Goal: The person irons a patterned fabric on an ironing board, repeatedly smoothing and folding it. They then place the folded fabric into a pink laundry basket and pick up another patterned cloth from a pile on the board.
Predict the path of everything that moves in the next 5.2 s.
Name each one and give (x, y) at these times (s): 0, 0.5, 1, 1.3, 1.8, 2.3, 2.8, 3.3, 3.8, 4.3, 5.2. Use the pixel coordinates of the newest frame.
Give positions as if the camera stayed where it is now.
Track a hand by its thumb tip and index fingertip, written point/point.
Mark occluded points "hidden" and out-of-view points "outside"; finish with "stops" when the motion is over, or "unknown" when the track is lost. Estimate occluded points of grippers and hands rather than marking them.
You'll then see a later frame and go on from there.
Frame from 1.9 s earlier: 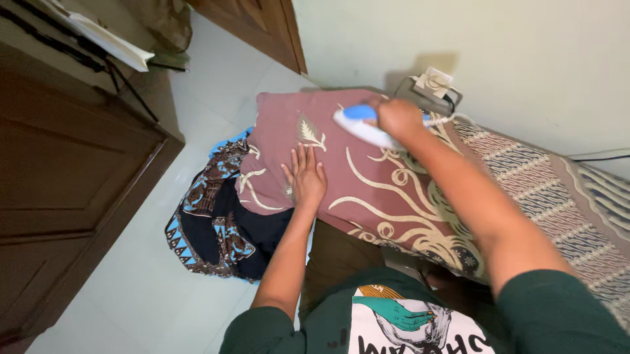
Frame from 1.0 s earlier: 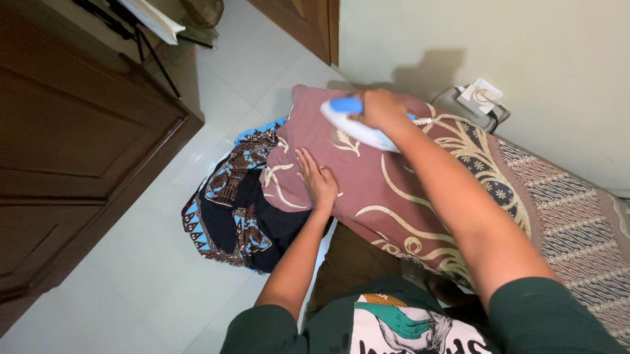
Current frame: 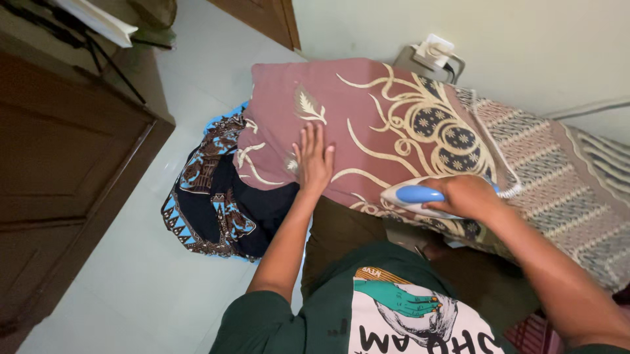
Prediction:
white and blue iron: (427, 199) (416, 185) outside (599, 252) outside (589, 214) outside outside outside outside outside
mauve and cream batik garment: (438, 148) (438, 148) (438, 148) (438, 148) (438, 148) (438, 148) (438, 148) (438, 148) (438, 148) (438, 148) (444, 166)
left hand: (331, 148)/(317, 126) (353, 145)/(336, 124) (392, 170)/(382, 142) (429, 172)/(434, 142) (457, 179)/(451, 148) (458, 179)/(451, 148) (460, 178)/(454, 147) (518, 212)/(523, 180) (518, 215)/(526, 183) (518, 214)/(525, 183) (415, 223)/(417, 228)
right hand: (424, 207)/(418, 186) (396, 175)/(386, 152) (620, 235)/(629, 212) (537, 218)/(536, 192) outside (520, 188)/(511, 166) outside (598, 255)/(603, 229) outside outside (485, 248)/(482, 242)

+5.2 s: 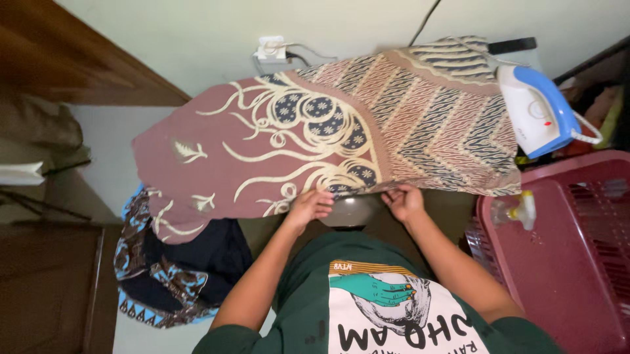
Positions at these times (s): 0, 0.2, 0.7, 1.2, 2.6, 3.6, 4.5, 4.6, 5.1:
white and blue iron: (538, 110) (538, 110) (538, 110) (538, 110) (538, 110) (543, 112) (490, 87) (492, 78) (381, 136)
mauve and cream batik garment: (330, 133) (332, 136) (331, 133) (327, 135) (322, 126) (316, 125) stops
left hand: (321, 193)/(330, 196) (310, 193)/(324, 201) (231, 196)/(240, 188) (190, 211)/(197, 202) (183, 144)/(184, 144) (370, 132)/(369, 106) (367, 130)/(362, 103) (367, 127)/(362, 102) (315, 162)/(306, 139)
right hand: (398, 183)/(394, 179) (423, 182)/(419, 174) (548, 162)/(526, 135) (522, 178)/(509, 156) (510, 74)/(506, 64) (547, 107)/(563, 96) (485, 76)/(501, 55) (483, 67)/(496, 45) (377, 145)/(371, 127)

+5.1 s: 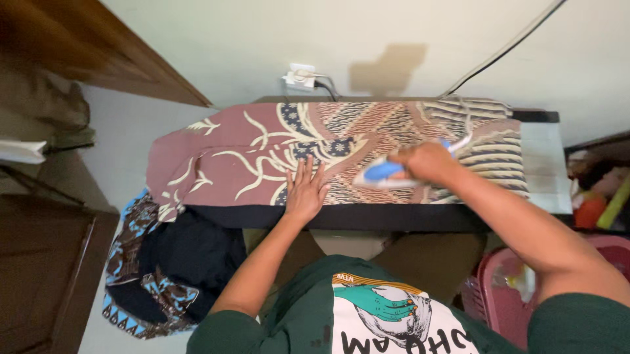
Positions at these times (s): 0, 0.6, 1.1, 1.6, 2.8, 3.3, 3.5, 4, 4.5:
white and blue iron: (398, 171) (315, 179) (270, 190) (216, 164) (237, 184) (250, 179) (250, 179) (250, 179) (237, 180)
mauve and cream batik garment: (335, 155) (335, 155) (335, 155) (334, 139) (326, 139) (325, 131) (327, 131) (331, 135) (335, 133)
left hand: (328, 186)/(322, 162) (269, 188)/(259, 169) (225, 197)/(223, 185) (173, 198)/(178, 196) (135, 163)/(136, 167) (139, 170)/(153, 181) (141, 166)/(146, 165) (125, 185)/(117, 192) (159, 180)/(169, 170)
right hand: (391, 179)/(387, 161) (317, 187)/(321, 169) (270, 197)/(270, 173) (212, 170)/(214, 150) (226, 195)/(221, 175) (175, 138)/(182, 131) (182, 140)/(184, 132) (195, 132)/(197, 123) (218, 182)/(191, 185)

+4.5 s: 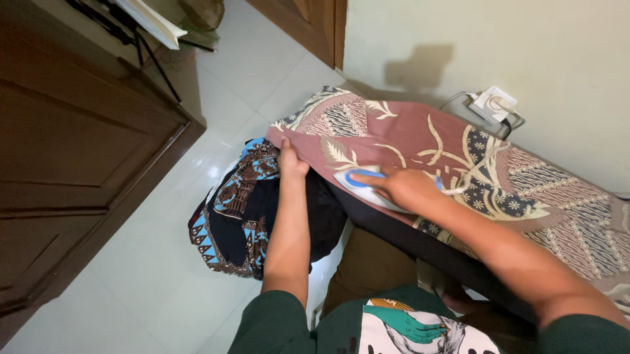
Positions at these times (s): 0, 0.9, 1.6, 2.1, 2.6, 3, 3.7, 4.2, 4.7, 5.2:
white and blue iron: (382, 189) (423, 214) (448, 199) outside (592, 295) outside outside outside stops
mauve and cream batik garment: (487, 187) (484, 203) (484, 203) (484, 203) (484, 203) (484, 203) (484, 203) (487, 198) (486, 195) (479, 209)
left hand: (284, 136)/(295, 130) (354, 168)/(346, 157) (400, 199)/(384, 167) (488, 242)/(480, 204) (529, 264)/(529, 221) (531, 263)/(528, 221) (469, 233)/(469, 211) (318, 164)/(327, 159) (317, 156)/(322, 151) (309, 180)/(313, 174)
right hand: (378, 188)/(351, 177) (423, 215)/(405, 197) (461, 185)/(460, 161) outside (621, 291)/(627, 267) outside outside (605, 328)/(596, 315) outside outside

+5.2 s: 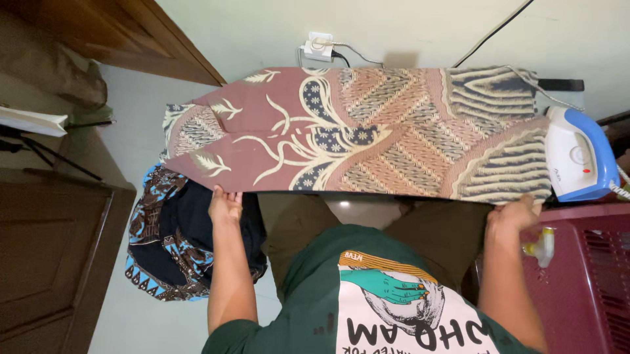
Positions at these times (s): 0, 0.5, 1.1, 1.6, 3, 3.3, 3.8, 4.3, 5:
mauve and cream batik garment: (359, 133) (360, 134) (362, 142) (364, 144) (364, 151) (358, 161) (372, 163) (373, 162) (380, 155)
left hand: (215, 185)/(219, 178) (241, 168)/(218, 162) (347, 81)/(343, 68) (331, 70)/(326, 79) (290, 103)/(289, 96) (291, 139)/(293, 132) (304, 163)/(304, 161) (306, 170)/(307, 165) (297, 156)/(302, 147)
right hand: (531, 190)/(536, 176) (502, 170)/(534, 158) (377, 68)/(378, 65) (370, 70)/(382, 77) (521, 131)/(524, 126) (513, 162)/(509, 149) (582, 187)/(580, 191) (566, 209)/(560, 201) (331, 171)/(323, 153)

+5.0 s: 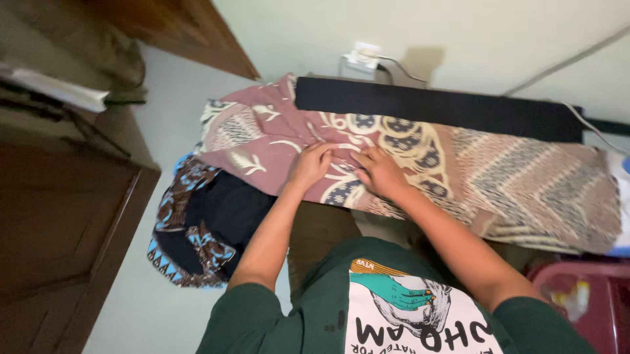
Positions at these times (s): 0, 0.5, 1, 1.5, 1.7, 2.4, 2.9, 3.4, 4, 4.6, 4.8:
mauve and cream batik garment: (408, 165) (396, 158) (389, 157) (380, 153) (369, 150) (388, 156) (379, 152) (374, 157) (369, 155) (388, 162) (386, 166)
left hand: (327, 154)/(334, 146) (292, 82)/(286, 78) (216, 134)/(210, 125) (204, 162)/(199, 153) (197, 150)/(179, 148) (199, 113)/(204, 116) (193, 115)/(197, 113) (212, 156)/(214, 156) (200, 151)/(192, 147) (248, 108)/(245, 103) (271, 110)/(273, 103)
right hand: (358, 174)/(353, 155) (331, 157)/(320, 137) (329, 163)/(318, 153) (319, 168)/(309, 162) (299, 161)/(293, 155) (272, 121)/(281, 119) (268, 124)/(258, 108) (253, 156)/(248, 152) (261, 162)/(248, 151) (325, 113)/(326, 105) (319, 162)/(311, 151)

